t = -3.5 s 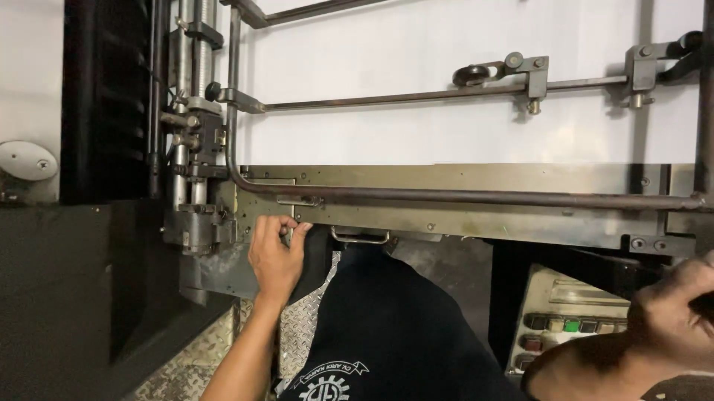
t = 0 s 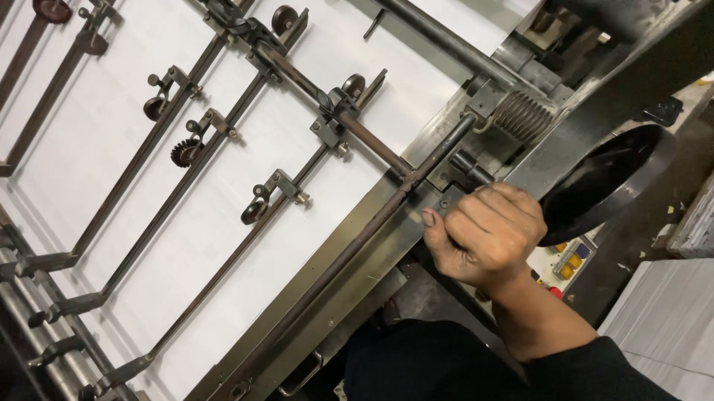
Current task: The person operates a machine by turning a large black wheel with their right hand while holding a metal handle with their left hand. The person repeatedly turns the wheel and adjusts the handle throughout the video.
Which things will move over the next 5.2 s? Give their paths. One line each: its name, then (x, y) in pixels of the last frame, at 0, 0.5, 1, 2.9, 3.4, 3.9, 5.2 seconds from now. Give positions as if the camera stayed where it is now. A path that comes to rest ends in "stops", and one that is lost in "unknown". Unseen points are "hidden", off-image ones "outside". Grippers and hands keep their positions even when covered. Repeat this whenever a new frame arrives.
large black handwheel: (602, 184) (590, 181) (581, 204) hidden hidden hidden (536, 189)

